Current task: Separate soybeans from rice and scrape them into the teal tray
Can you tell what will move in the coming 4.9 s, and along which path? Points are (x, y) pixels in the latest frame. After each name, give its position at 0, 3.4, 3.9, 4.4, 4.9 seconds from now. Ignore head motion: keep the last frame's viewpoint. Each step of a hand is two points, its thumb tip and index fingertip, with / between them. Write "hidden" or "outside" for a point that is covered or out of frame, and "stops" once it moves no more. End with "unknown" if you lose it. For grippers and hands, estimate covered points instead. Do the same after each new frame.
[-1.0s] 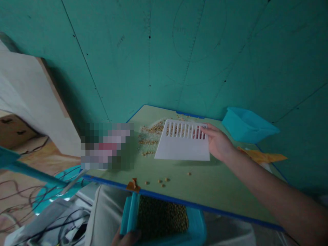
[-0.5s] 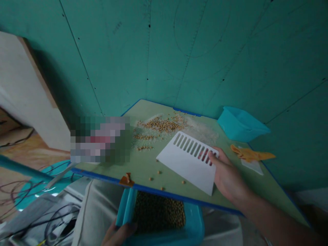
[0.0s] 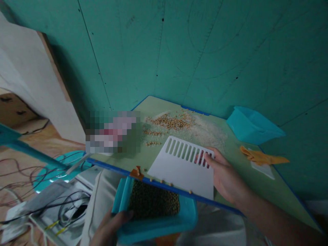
white slotted plastic scraper: (183, 167) (170, 132) (169, 135) (167, 138) (170, 146)
left hand: (131, 207)/(133, 199) (129, 213)/(129, 214) (129, 215)/(128, 218) (129, 215)/(128, 220) (130, 214)/(133, 200)
right hand: (204, 153)/(203, 153) (186, 121)/(188, 120) (185, 122)/(187, 121) (185, 124)/(185, 123) (189, 129)/(189, 127)

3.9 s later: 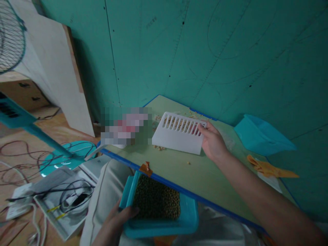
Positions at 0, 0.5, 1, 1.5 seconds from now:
white slotted plastic scraper: (179, 134) (177, 137) (179, 145) (179, 135)
left hand: (135, 206)/(134, 209) (136, 207)/(134, 210) (136, 205)/(139, 193) (137, 206)/(140, 197)
right hand: (197, 124)/(198, 123) (197, 126)/(197, 124) (200, 131)/(200, 129) (199, 125)/(200, 125)

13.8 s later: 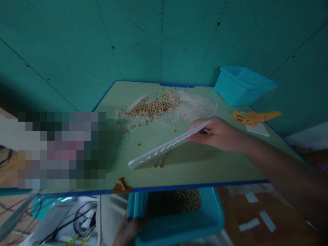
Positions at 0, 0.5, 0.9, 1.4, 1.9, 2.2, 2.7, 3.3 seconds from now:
white slotted plastic scraper: (169, 146) (176, 133) (177, 147) (181, 158) (180, 161) (195, 95) (190, 112) (185, 121)
teal tray with beans: hidden hidden hidden (188, 211) (189, 211) (190, 210) (187, 215) (173, 209)
small bunch of soybeans: (161, 161) (176, 163) (184, 173) (190, 185) hidden hidden hidden hidden
right hand: (187, 140)/(190, 142) (192, 129)/(192, 128) (196, 146)/(198, 144) (205, 160)/(205, 159) (207, 161)/(207, 163) (214, 112)/(213, 114) (206, 115)/(210, 121) (202, 122)/(205, 126)

